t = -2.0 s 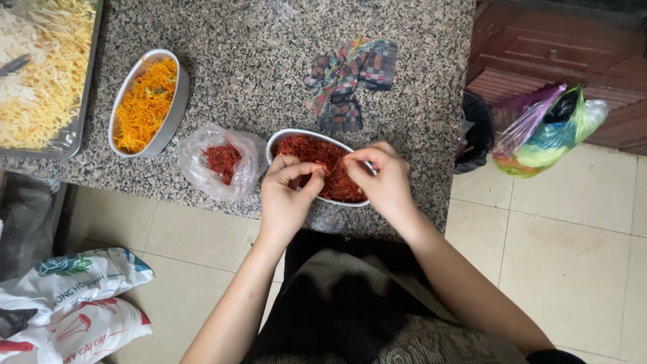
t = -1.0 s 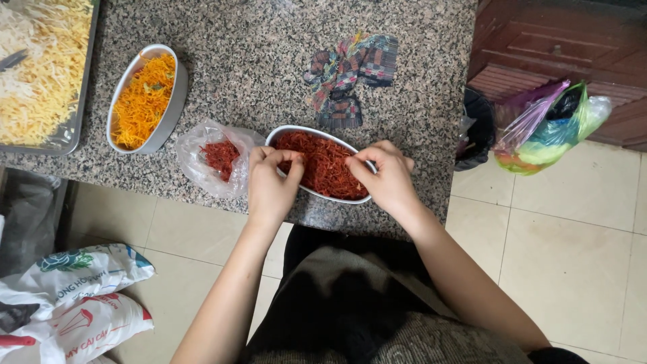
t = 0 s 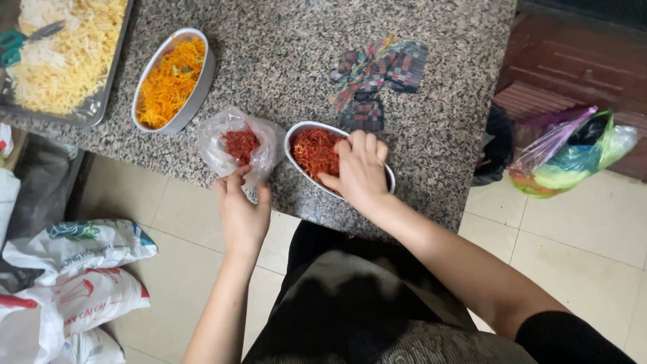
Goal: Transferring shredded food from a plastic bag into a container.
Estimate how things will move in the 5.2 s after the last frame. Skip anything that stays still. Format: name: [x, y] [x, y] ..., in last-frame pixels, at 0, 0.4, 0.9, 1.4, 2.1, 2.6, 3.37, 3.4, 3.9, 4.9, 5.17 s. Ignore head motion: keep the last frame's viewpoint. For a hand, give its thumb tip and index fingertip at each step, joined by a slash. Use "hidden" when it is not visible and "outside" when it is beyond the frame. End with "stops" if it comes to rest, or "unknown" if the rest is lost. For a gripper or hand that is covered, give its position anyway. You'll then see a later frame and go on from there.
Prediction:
left hand: [262, 186]/[246, 168] [262, 193]/[245, 176] [261, 188]/[248, 172] [304, 161]/[301, 157] [317, 161]/[314, 156] [329, 157]/[332, 157] [331, 159]/[330, 160] [332, 159]/[330, 160] [321, 160]/[321, 154] [234, 166]/[216, 170] [248, 174]/[243, 166]
right hand: [320, 179]/[339, 153] [312, 149]/[320, 134] [309, 154]/[311, 138] [327, 152]/[332, 145] [336, 161]/[336, 153] [338, 155]/[340, 149] [338, 156]/[341, 152] [338, 157]/[340, 152] [355, 157]/[360, 153] [370, 162]/[370, 152] [366, 162]/[374, 144]

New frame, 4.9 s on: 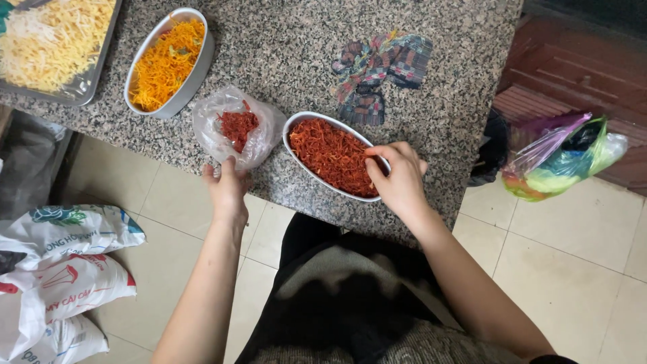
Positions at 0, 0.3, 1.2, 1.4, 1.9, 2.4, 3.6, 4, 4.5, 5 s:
clear plastic bag of red shredded food: [238, 127] [240, 133] [283, 150] [280, 156] [286, 161] [280, 162] [278, 168] [275, 169] [224, 135] [240, 135]
left hand: [230, 159]/[210, 162] [244, 169]/[238, 160] [245, 175]/[270, 151] [238, 164]/[273, 147] [247, 161]/[282, 151] [238, 162]/[273, 146] [241, 172]/[272, 158] [237, 173]/[273, 159] [200, 152]/[229, 139] [305, 172]/[307, 166]
right hand: [369, 164]/[370, 154] [365, 164]/[374, 146] [331, 156]/[319, 124] [326, 161]/[317, 134] [334, 165]/[322, 152] [336, 162]/[344, 121] [316, 165]/[320, 156] [315, 155]/[310, 148] [363, 144]/[356, 144] [365, 156]/[359, 155]

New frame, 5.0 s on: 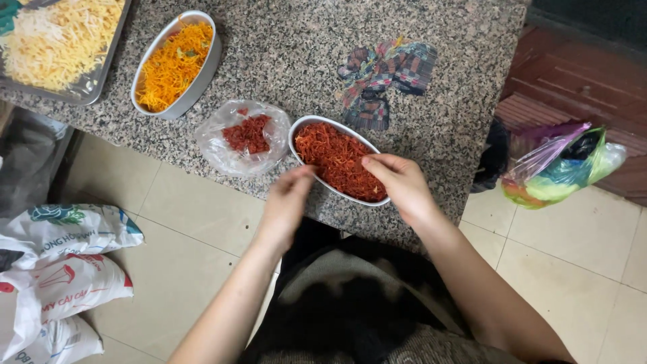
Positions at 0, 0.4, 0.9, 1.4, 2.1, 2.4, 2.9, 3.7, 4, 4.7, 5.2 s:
left hand: [308, 176]/[309, 170] [342, 185]/[342, 183] [338, 178]/[341, 179] [336, 178]/[337, 178] [335, 178]/[338, 178] [336, 179]/[339, 178] [341, 182]/[341, 183] [336, 192]/[338, 190] [328, 183]/[332, 182] [339, 188]/[334, 181] [336, 189]/[332, 181]
right hand: [368, 162]/[362, 160] [356, 171]/[350, 170] [355, 174]/[358, 167] [350, 179]/[351, 173] [356, 177]/[354, 169] [351, 180]/[351, 174] [350, 183]/[351, 179] [352, 181]/[348, 180] [359, 175]/[360, 171] [347, 178]/[343, 175] [345, 184]/[344, 183]

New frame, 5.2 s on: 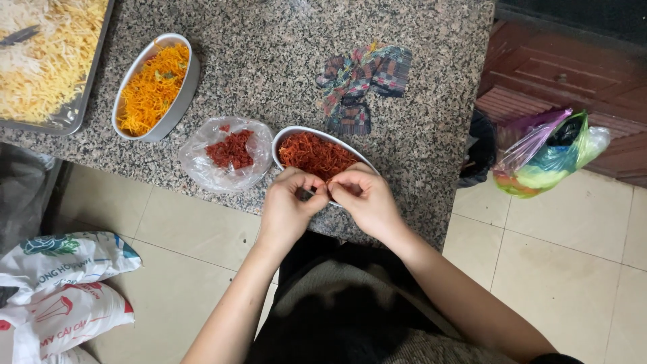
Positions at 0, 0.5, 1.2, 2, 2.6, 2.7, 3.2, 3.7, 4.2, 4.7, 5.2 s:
clear plastic bag of red shredded food: [227, 153] [227, 153] [227, 153] [227, 153] [227, 153] [229, 153] [227, 150] [277, 152] [281, 164] [277, 166] [269, 172]
left hand: [323, 193]/[319, 185] [319, 187]/[320, 188] [324, 190]/[319, 189] [303, 165]/[302, 161] [250, 179]/[235, 175] [229, 179]/[208, 185] [231, 178]/[233, 174] [270, 190]/[255, 158] [209, 177]/[267, 127] [232, 163]/[263, 131] [225, 171]/[244, 132]
right hand: [332, 187]/[331, 187] [346, 172]/[344, 172] [330, 185]/[329, 182] [360, 169]/[359, 161] [351, 182]/[351, 172] [351, 182]/[350, 172] [351, 181]/[350, 171] [323, 155]/[328, 113] [336, 177]/[322, 122] [334, 178]/[330, 121] [308, 190]/[308, 178]

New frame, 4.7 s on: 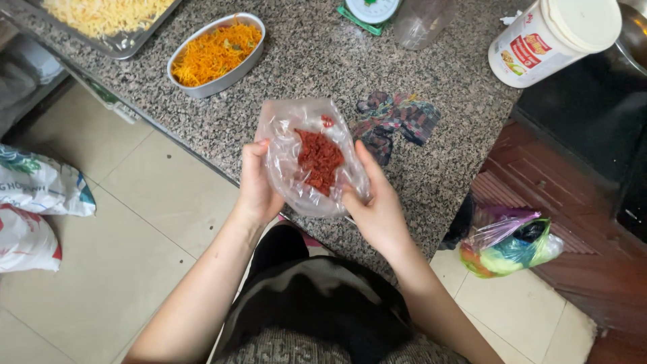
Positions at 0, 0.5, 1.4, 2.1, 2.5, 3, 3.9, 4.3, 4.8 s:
clear plastic bag of red shredded food: [312, 157] [303, 159] [260, 142] stops
left hand: [263, 142]/[296, 128] [258, 144]/[282, 121] [218, 147]/[215, 145] [348, 197]/[352, 187] [347, 197]/[345, 192] [356, 203]/[354, 201] [341, 179]/[349, 184] [336, 187]/[341, 180] [263, 144]/[261, 137]
right hand: [344, 190]/[360, 143] [321, 190]/[326, 181] [366, 198]/[360, 191] [361, 193]/[364, 188] [371, 199]/[374, 197] [363, 197]/[369, 195] [380, 183]/[371, 183] [368, 199]/[366, 189] [380, 208]/[381, 198]

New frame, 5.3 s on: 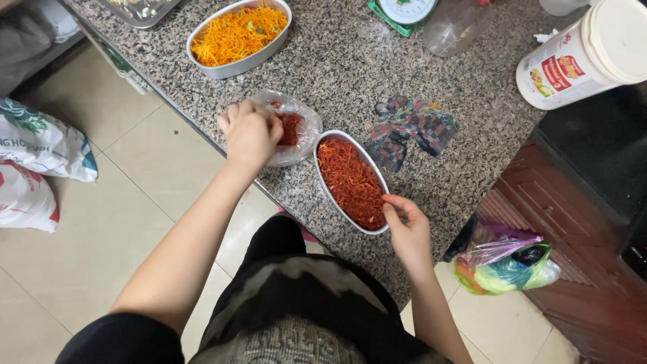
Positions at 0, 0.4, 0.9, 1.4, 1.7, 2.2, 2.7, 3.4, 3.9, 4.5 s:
left hand: [275, 124]/[271, 124] [349, 170]/[353, 175] [367, 187]/[367, 189] [364, 189]/[364, 187] [366, 193]/[363, 188] [366, 190]/[367, 193] [366, 194]/[364, 191] [358, 198]/[357, 192] [362, 197]/[359, 188] [368, 207]/[363, 197]
right hand: [385, 206]/[384, 197] [372, 187]/[370, 180] [382, 190]/[381, 190] [379, 195]/[377, 188] [375, 196]/[374, 193] [378, 194]/[378, 189] [376, 194]/[384, 187] [372, 196]/[371, 190] [371, 197]/[373, 192] [381, 197]/[374, 194]

